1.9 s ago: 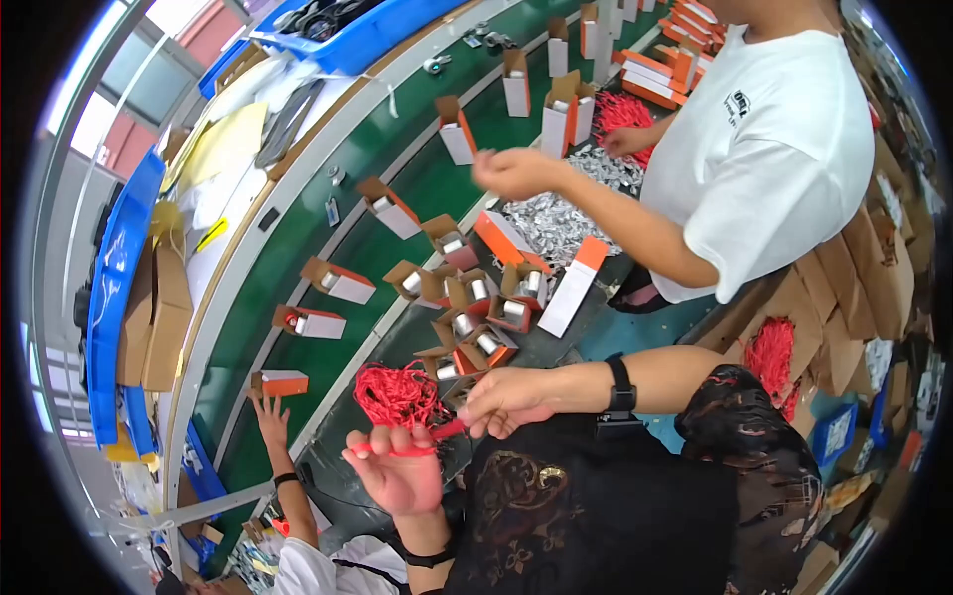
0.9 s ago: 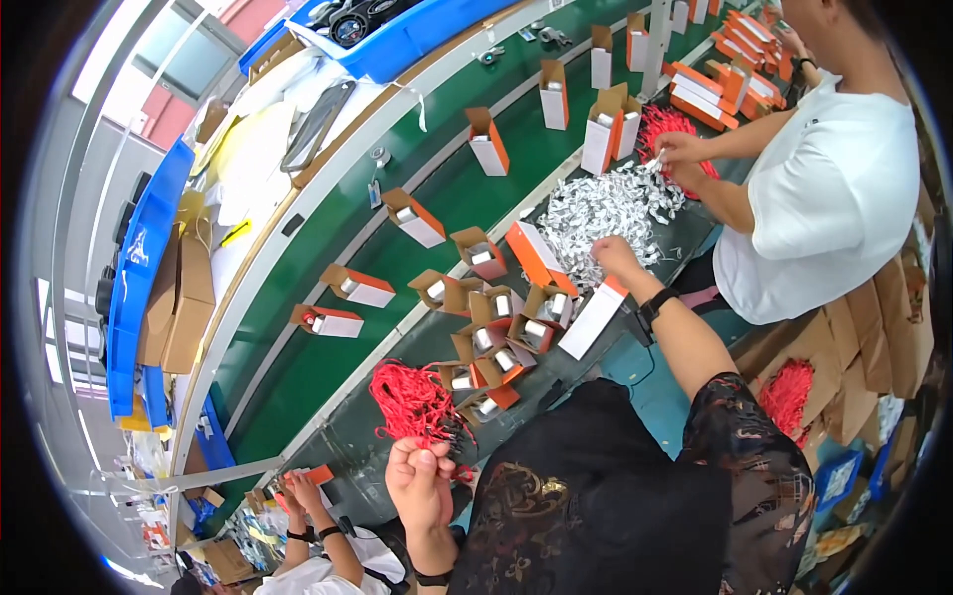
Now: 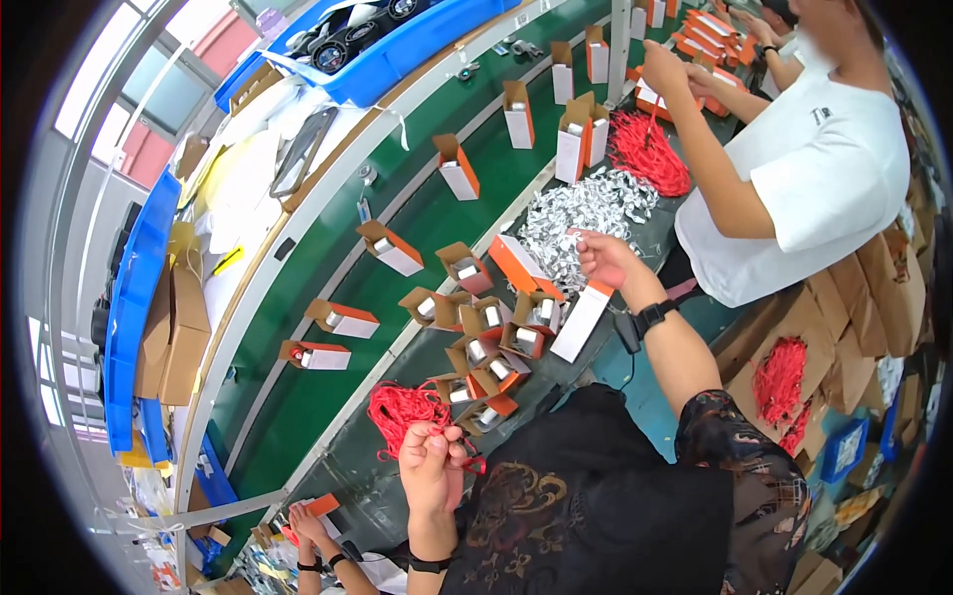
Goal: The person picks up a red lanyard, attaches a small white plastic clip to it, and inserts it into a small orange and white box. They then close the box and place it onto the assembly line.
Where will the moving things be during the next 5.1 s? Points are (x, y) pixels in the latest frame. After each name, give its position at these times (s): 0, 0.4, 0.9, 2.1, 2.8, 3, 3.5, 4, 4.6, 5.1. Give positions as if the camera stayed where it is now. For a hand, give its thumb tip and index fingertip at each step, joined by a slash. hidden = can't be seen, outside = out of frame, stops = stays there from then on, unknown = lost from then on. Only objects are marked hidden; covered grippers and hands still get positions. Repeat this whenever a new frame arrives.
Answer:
red lanyard: (465, 458) (463, 427) (455, 435) (461, 430) (474, 447) (469, 430) (456, 386) hidden hidden hidden
small white cable clip: (575, 235) (471, 345) (434, 406) (444, 434) (449, 406) (450, 399) (453, 380) hidden hidden hidden
orange and white box: (457, 393) (457, 393) (457, 393) (457, 393) (457, 393) (457, 393) (474, 382) (384, 412) (409, 462) (408, 487)
left hand: (435, 435)/(432, 431) (433, 403)/(430, 398) (447, 407)/(434, 403) (472, 450)/(461, 456) (492, 468)/(451, 423) (466, 471)/(448, 423) (477, 404)/(454, 367) (414, 427)/(373, 408) (417, 467)/(378, 452) (402, 488)/(367, 457)
right hand: (581, 243)/(571, 235) (496, 335)/(478, 333) (447, 401)/(446, 401) (454, 414)/(454, 417) (489, 448)/(478, 448) (487, 450)/(465, 450) (465, 391)/(463, 385) (408, 431)/(391, 425) (420, 457)/(377, 365) (424, 481)/(375, 454)

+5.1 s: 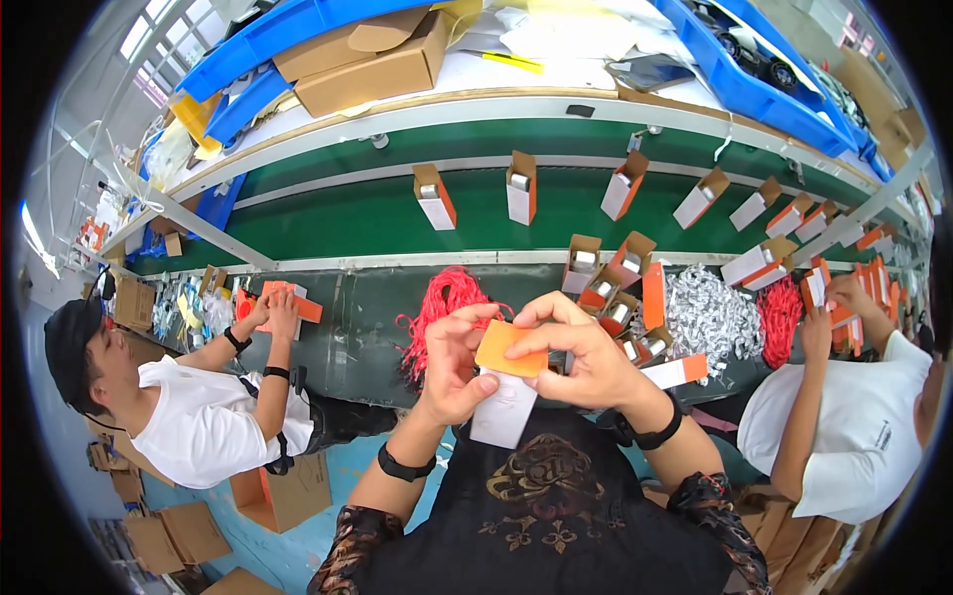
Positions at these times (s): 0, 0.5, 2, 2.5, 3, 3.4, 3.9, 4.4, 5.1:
orange and white box: (506, 387) (493, 405) (447, 400) (429, 361) (353, 325) stops
red lanyard: hidden hidden hidden hidden hidden hidden (390, 293) (354, 319) (530, 312)
left hand: (499, 383)/(492, 329) (503, 390)/(506, 345) (458, 364)/(462, 337) (435, 381)/(429, 344) (378, 325)/(361, 302) (439, 318)/(444, 311) (366, 290)/(366, 278) (315, 285)/(312, 263) (482, 341)/(493, 318)
right hand: (529, 394)/(514, 334) (530, 388)/(517, 359) (492, 396)/(481, 344) (515, 356)/(510, 323) (599, 412)/(603, 395) (595, 431)/(600, 415) (579, 407)/(582, 390) (393, 378)/(388, 291) (602, 300)/(571, 328)

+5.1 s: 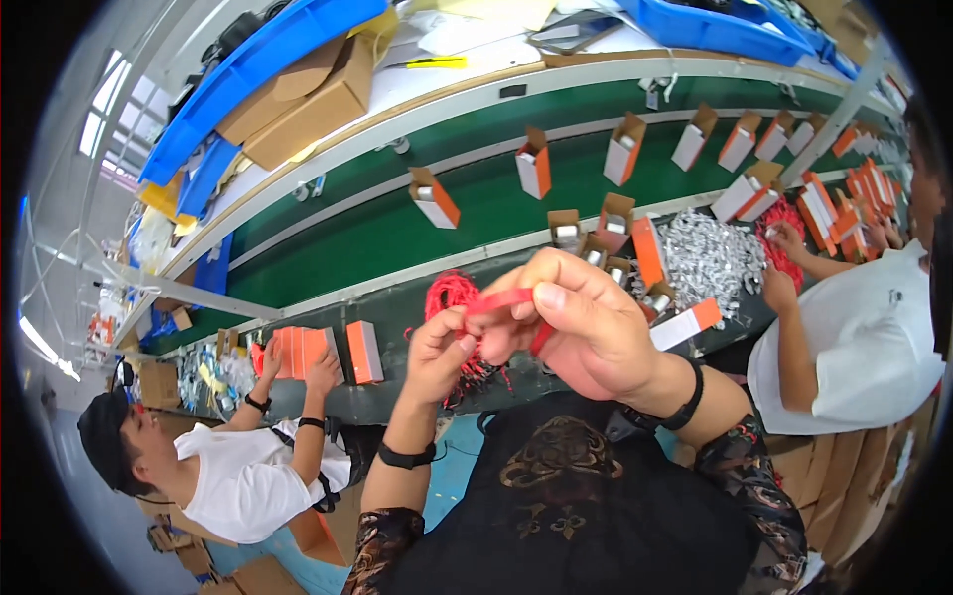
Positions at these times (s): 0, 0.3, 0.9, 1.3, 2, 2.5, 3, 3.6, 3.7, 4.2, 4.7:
red lanyard: (500, 303) (566, 264) (616, 368) (633, 335) (513, 351) (569, 349) (594, 347) (572, 346) (571, 332) (563, 342) (553, 339)
small white cable clip: hidden hidden hidden hidden hidden (692, 271) (603, 297) (549, 357) (552, 341) (552, 340) (531, 342)
left hand: (471, 339)/(477, 316) (540, 343)/(562, 323) (541, 357)/(537, 373) (550, 346)/(547, 365) (502, 339)/(498, 364) (508, 351)/(506, 373) (557, 348)/(551, 363) (539, 320)/(569, 319) (536, 321)/(576, 331) (561, 357)/(549, 349) (550, 349)/(562, 360)
right hand: (549, 280)/(526, 315) (612, 239)/(590, 260) (692, 378)/(684, 382) (715, 323)/(706, 332) (677, 287)/(679, 279) (695, 272)/(693, 267) (626, 300)/(614, 294) (571, 355)/(576, 345) (571, 337)/(586, 329) (573, 336)/(570, 326) (551, 342)/(556, 331)

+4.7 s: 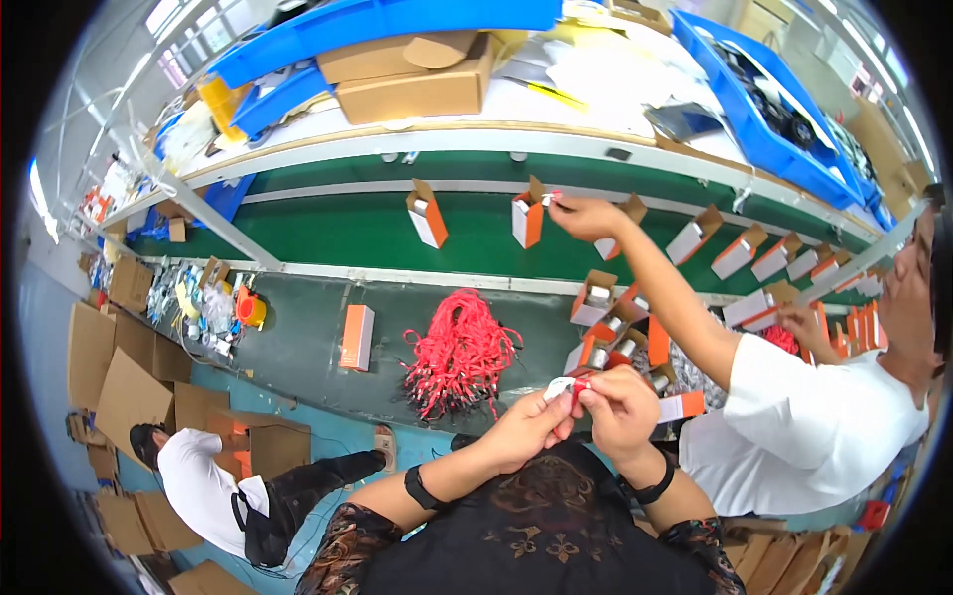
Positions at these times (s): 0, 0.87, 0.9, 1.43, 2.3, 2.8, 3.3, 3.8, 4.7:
red lanyard: (579, 391) (511, 393) (511, 397) (577, 426) hidden hidden hidden hidden hidden
small white cable clip: (558, 388) (503, 383) (504, 386) (564, 423) hidden hidden hidden hidden hidden
orange and white box: (553, 409) (553, 409) (553, 409) (553, 409) (540, 386) (548, 403) (550, 419) (517, 445) (498, 435)
left hand: (571, 400)/(577, 412) (493, 391)/(518, 391) (493, 393)/(520, 397) (522, 438)/(523, 416) (537, 412)/(539, 369) (548, 429)/(533, 385) (556, 429)/(546, 361) (547, 427)/(564, 388) (514, 412)/(519, 365)
right hand: (581, 394)/(589, 385) (530, 422)/(523, 402) (530, 428)/(523, 408) (579, 441)/(583, 433) (558, 413)/(556, 394) (561, 433)/(577, 385) (561, 439)/(591, 407) (567, 425)/(562, 396) (528, 434)/(518, 376)

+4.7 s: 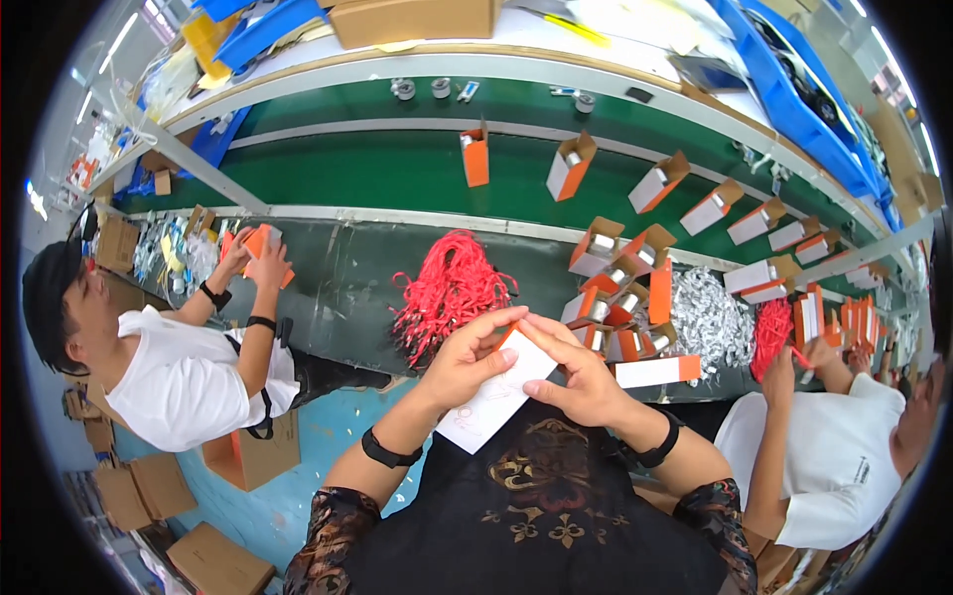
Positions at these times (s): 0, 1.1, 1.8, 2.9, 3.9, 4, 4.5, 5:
orange and white box: (496, 388) (334, 281) hidden hidden hidden hidden hidden hidden
red lanyard: hidden hidden (410, 225) (523, 392) (574, 397) (571, 395) (536, 357) (568, 362)
left hand: (516, 364)/(523, 312) (437, 284)/(433, 273) (376, 224)/(384, 227) (479, 366)/(485, 366) (563, 394)/(558, 402) (559, 386)/(554, 394) (533, 348)/(528, 361) (574, 320)/(572, 335)
right hand: (530, 390)/(522, 325) (609, 427)/(615, 411) (590, 386)/(593, 368) (565, 422)/(582, 403) (592, 405)/(585, 398) (600, 397)/(593, 393) (659, 333)/(662, 324) (704, 332)/(705, 318)

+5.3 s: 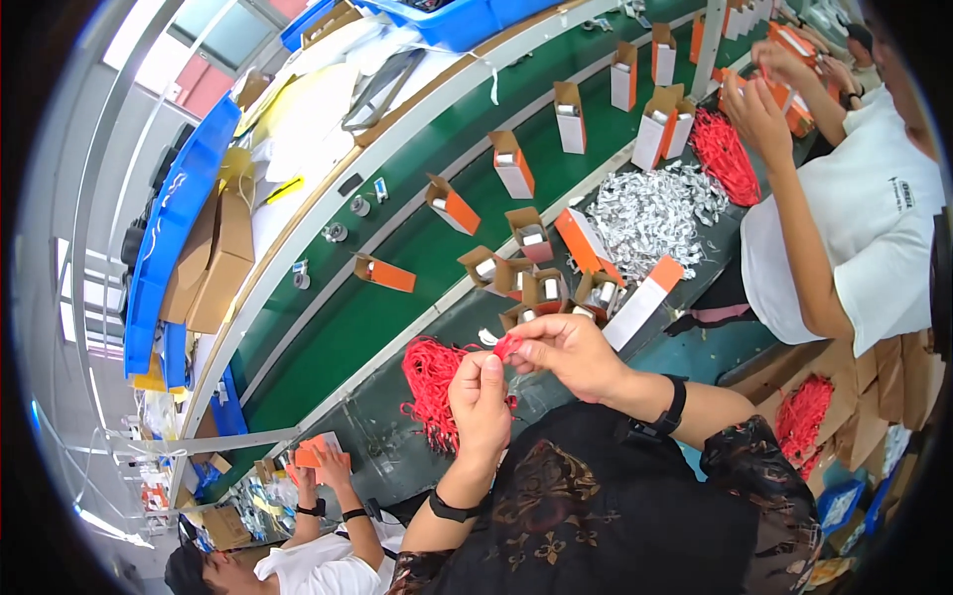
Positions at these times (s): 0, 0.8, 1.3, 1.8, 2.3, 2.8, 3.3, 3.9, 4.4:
red lanyard: (506, 350) (510, 408) (511, 418) (509, 424) (550, 391) (579, 365) (554, 369) hidden hidden
small white cable clip: (490, 338) (526, 403) (527, 433) (507, 441) (544, 400) (570, 369) (549, 370) hidden hidden
orange and white box: (521, 317) (521, 317) (521, 317) (521, 317) (521, 317) (553, 347) (541, 368) (485, 397) (476, 416)
left hand: (491, 357)/(503, 364) (509, 410)/(514, 408) (511, 411)/(521, 407) (505, 421)/(505, 413) (558, 420)/(520, 377) (565, 371)/(530, 343) (559, 379)/(527, 359) (520, 404)/(486, 378) (502, 442)/(487, 391)
right hand: (522, 345)/(509, 336) (540, 410)/(536, 403) (535, 426)/(534, 420) (514, 411)/(519, 409) (555, 392)/(544, 386) (593, 364)/(585, 357) (562, 371)/(555, 363) (500, 403)/(491, 396) (511, 426)/(499, 422)

